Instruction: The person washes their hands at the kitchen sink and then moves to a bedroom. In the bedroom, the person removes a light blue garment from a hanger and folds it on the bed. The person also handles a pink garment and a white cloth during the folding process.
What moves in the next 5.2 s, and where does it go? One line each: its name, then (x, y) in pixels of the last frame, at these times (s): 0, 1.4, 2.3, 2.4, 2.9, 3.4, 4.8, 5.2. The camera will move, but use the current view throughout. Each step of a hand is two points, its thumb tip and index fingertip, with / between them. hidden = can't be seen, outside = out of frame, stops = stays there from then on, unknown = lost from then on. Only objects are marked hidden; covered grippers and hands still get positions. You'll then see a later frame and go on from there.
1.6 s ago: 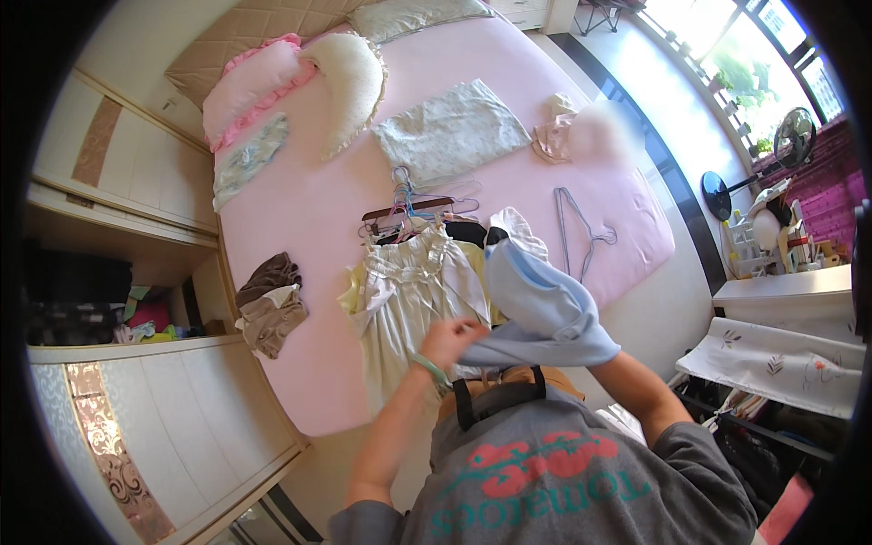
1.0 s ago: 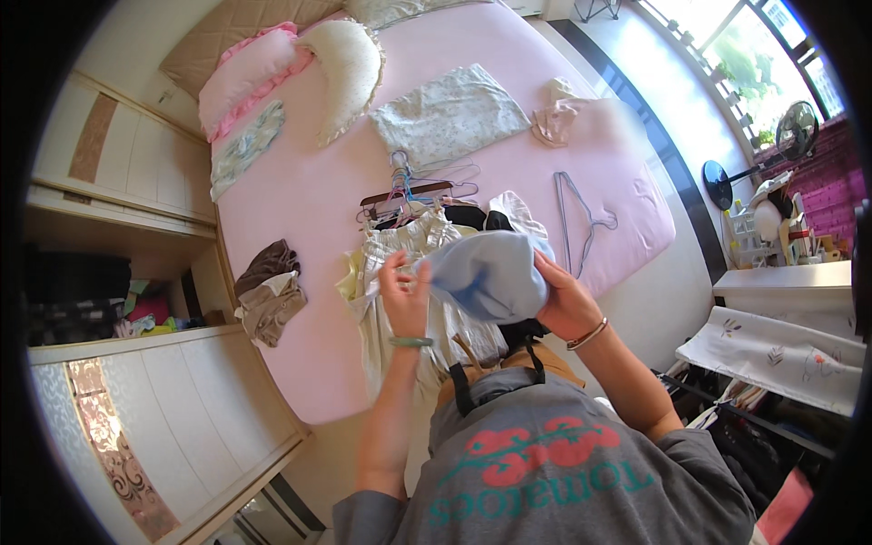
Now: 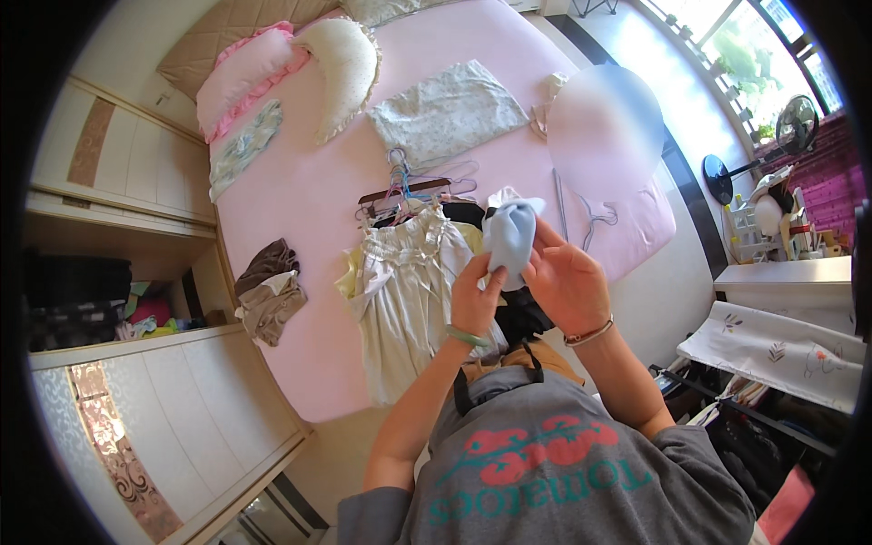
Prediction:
light blue garment: (510, 243) (473, 280) (443, 260) (436, 245) (489, 248) (472, 237) (432, 224) (448, 269)
left hand: (508, 276)/(496, 254) (458, 274)/(469, 256) (459, 272)/(452, 241) (448, 253)/(434, 217) (470, 277)/(466, 259) (414, 232)/(411, 232) (409, 212)/(420, 213) (414, 217)/(420, 206)
right hand: (553, 247)/(523, 207) (502, 286)/(471, 266) (446, 282)/(455, 258) (442, 262)/(445, 251) (507, 202)/(491, 227) (545, 207)/(544, 222) (436, 278)/(441, 250) (425, 302)/(445, 285)

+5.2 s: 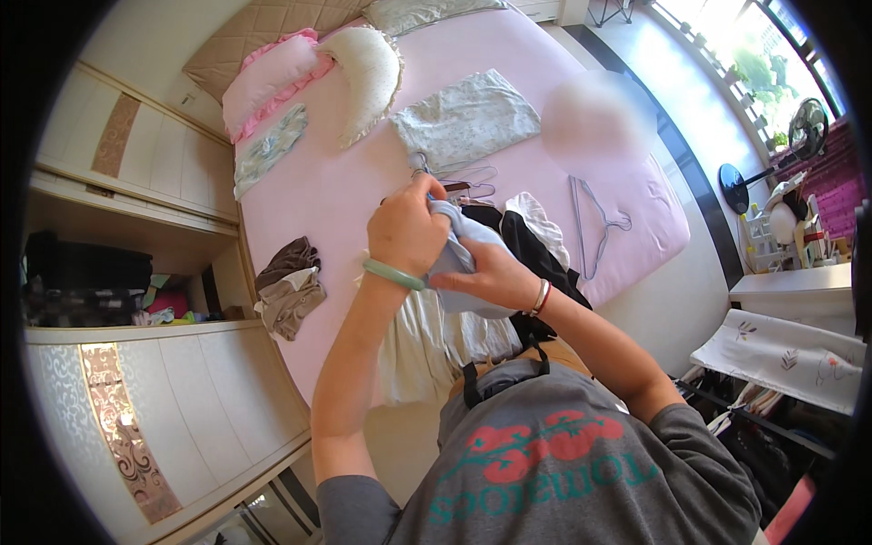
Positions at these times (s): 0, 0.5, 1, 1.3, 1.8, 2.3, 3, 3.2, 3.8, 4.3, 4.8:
light blue garment: (461, 256) (476, 268) (470, 232) (464, 248) (501, 246) (501, 242) (489, 219) (475, 207) (470, 221) (488, 187) (478, 184)
left hand: (430, 207)/(437, 198) (462, 225)/(474, 219) (456, 223)/(465, 209) (370, 215)/(380, 191) (404, 210)/(402, 209) (410, 287)/(423, 240) (374, 206)/(365, 204) (347, 184)/(343, 180) (354, 197)/(351, 194) (346, 172)/(345, 166) (324, 186)/(326, 183)
right hand: (439, 286)/(459, 273) (459, 323)/(455, 307) (478, 242)/(490, 216) (569, 212)/(564, 199) (578, 245)/(568, 221) (622, 184)/(615, 179) (612, 143)/(605, 146) (605, 145)/(600, 144) (595, 188)/(588, 170) (614, 123)/(609, 112) (610, 109)/(602, 97)

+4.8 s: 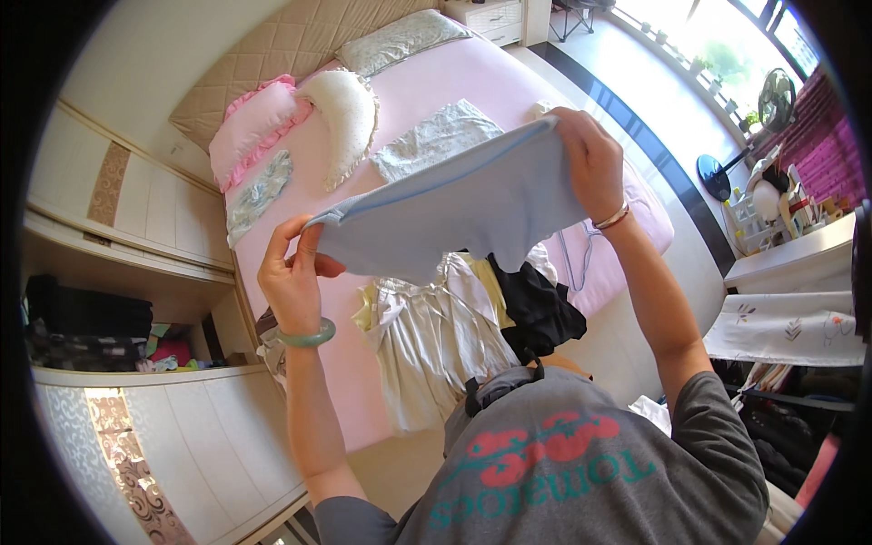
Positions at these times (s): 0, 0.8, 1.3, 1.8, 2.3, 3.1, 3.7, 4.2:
light blue garment: (450, 211) (419, 323) (426, 291) (445, 262) (441, 289) (448, 269) (485, 269) (473, 270)
left hand: (315, 226)/(315, 223) (417, 276)/(385, 237) (419, 252)/(418, 209) (395, 253)/(392, 243) (396, 297)/(390, 283) (395, 271)/(390, 255) (410, 264)/(444, 249) (424, 268)/(447, 258)
right hand: (563, 125)/(555, 115) (429, 290)/(423, 271) (437, 271)/(443, 245) (479, 266)/(484, 235) (483, 310)/(483, 296) (529, 234)/(518, 221) (552, 181)/(523, 188) (516, 241)/(493, 248)

